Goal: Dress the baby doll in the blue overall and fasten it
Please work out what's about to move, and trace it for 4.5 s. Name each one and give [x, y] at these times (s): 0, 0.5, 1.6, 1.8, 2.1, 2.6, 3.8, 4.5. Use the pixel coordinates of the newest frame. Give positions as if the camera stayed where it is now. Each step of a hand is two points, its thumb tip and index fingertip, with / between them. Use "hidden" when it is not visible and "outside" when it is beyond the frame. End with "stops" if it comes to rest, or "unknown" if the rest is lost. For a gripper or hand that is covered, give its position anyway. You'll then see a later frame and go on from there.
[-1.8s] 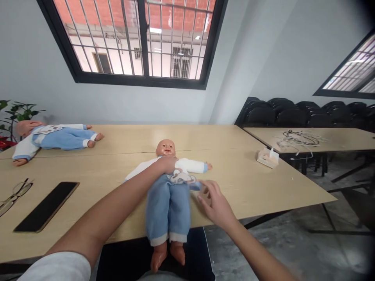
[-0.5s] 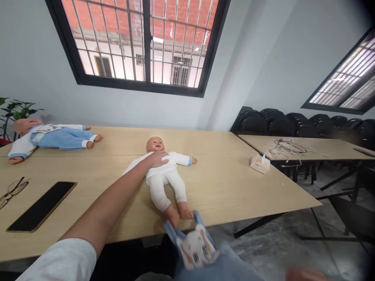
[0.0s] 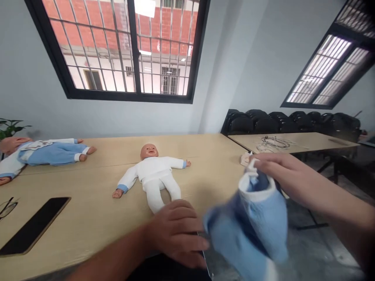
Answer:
blue doll overalls: hidden [215, 195] [168, 144] [160, 182] [162, 191] [161, 195] [159, 190] [157, 187]
left hand: [200, 258]/[207, 238] [178, 208]/[174, 179] [144, 146]/[146, 145] [145, 203]/[154, 197] [149, 177]/[153, 172] [153, 177]/[150, 171] [147, 169]/[148, 172] [144, 167]/[150, 166]

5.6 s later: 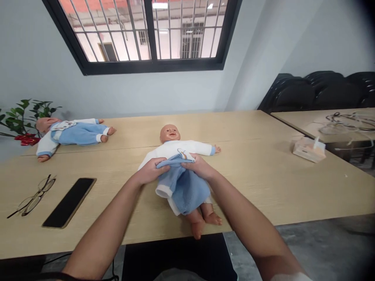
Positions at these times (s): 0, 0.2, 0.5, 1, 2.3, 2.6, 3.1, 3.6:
blue doll overalls: [182, 183] [184, 181] [190, 182] [201, 200] [203, 210] hidden [184, 212] hidden
left hand: [170, 167]/[170, 167] [165, 156]/[173, 156] [176, 193]/[179, 174] [178, 200]/[186, 187] [163, 201]/[161, 191] [152, 192]/[143, 191] [157, 195]/[151, 184] [159, 196]/[145, 187]
right hand: [179, 164]/[175, 158] [180, 166]/[172, 158] [181, 165]/[175, 156] [195, 169]/[191, 186] [170, 177]/[168, 158] [161, 180]/[164, 164] [161, 177]/[165, 162] [158, 177]/[158, 168]

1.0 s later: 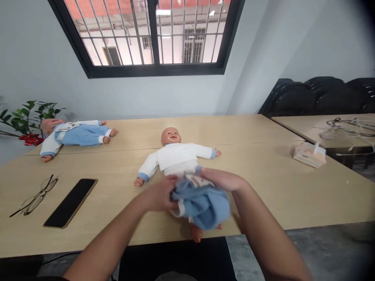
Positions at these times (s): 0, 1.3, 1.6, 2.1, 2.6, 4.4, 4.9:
blue doll overalls: [200, 201] [201, 209] hidden [184, 210] [200, 213] hidden hidden
baby doll in white top: [178, 164] [178, 151] stops
left hand: [179, 201]/[186, 188] [163, 202]/[162, 191] [153, 192]/[144, 192] [158, 195]/[152, 184] [159, 197]/[146, 188] unknown
right hand: [196, 171]/[192, 187] [170, 178]/[169, 159] [162, 180]/[165, 165] [162, 178]/[166, 163] [159, 178]/[159, 169] unknown

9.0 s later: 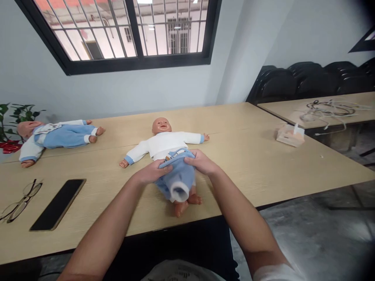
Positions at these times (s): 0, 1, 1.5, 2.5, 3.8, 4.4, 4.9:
blue doll overalls: [177, 176] [183, 174] [182, 170] [189, 188] [187, 174] [187, 157] [180, 167]
left hand: [174, 169]/[177, 167] [182, 186]/[183, 181] [177, 168]/[181, 157] [181, 180]/[177, 171] [178, 176]/[181, 166] [184, 184]/[177, 171] [204, 200]/[208, 183]
right hand: [182, 161]/[177, 160] [182, 155]/[181, 160] [189, 179]/[188, 168] [183, 172]/[182, 153] [187, 161]/[181, 155] [191, 143]/[192, 141] [203, 172]/[198, 164]

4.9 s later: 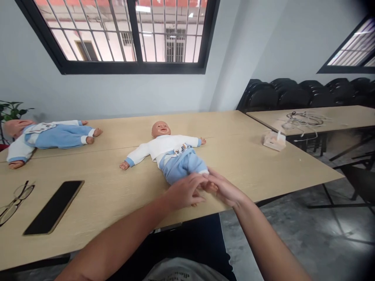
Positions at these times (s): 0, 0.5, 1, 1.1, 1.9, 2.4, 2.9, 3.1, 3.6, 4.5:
blue doll overalls: [182, 165] [182, 165] [182, 167] [182, 167] [182, 167] [175, 169] [168, 171] [170, 170] [168, 165] [171, 166]
left hand: [205, 197]/[208, 181] [165, 172]/[165, 170] [168, 172]/[166, 172] [171, 175]/[169, 174] [160, 165]/[156, 161] [161, 186]/[151, 174] [182, 216]/[184, 208] [172, 213]/[176, 210] [168, 215]/[171, 212] [186, 230]/[191, 213]
right hand: [204, 171]/[198, 164] [205, 181]/[205, 172] [198, 188]/[195, 174] [200, 184]/[199, 171] [197, 213]/[194, 201] [200, 181]/[196, 176] [185, 165]/[183, 161] [188, 161]/[184, 155] [188, 158]/[191, 154] [189, 149]/[188, 145]

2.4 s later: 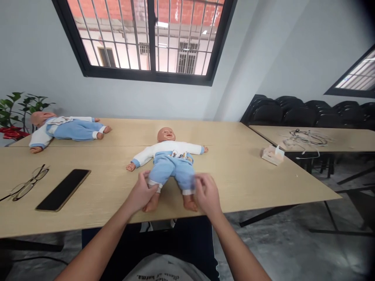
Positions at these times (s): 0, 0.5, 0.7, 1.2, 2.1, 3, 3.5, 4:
blue doll overalls: [172, 169] [167, 170] [169, 170] [167, 166] [169, 167] [168, 165] stops
left hand: [158, 183]/[151, 171] [174, 212]/[177, 205] [165, 209]/[170, 206] [162, 209]/[164, 206] [176, 222]/[182, 207] [153, 147]/[153, 149] [149, 146]/[150, 148] [148, 151]/[146, 151]
right hand: [194, 182]/[191, 177] [182, 166]/[181, 164] [185, 163]/[182, 158] [186, 161]/[189, 158] [188, 152]/[188, 149] [171, 151]/[173, 151] [165, 144]/[165, 147] [164, 148]/[163, 149]

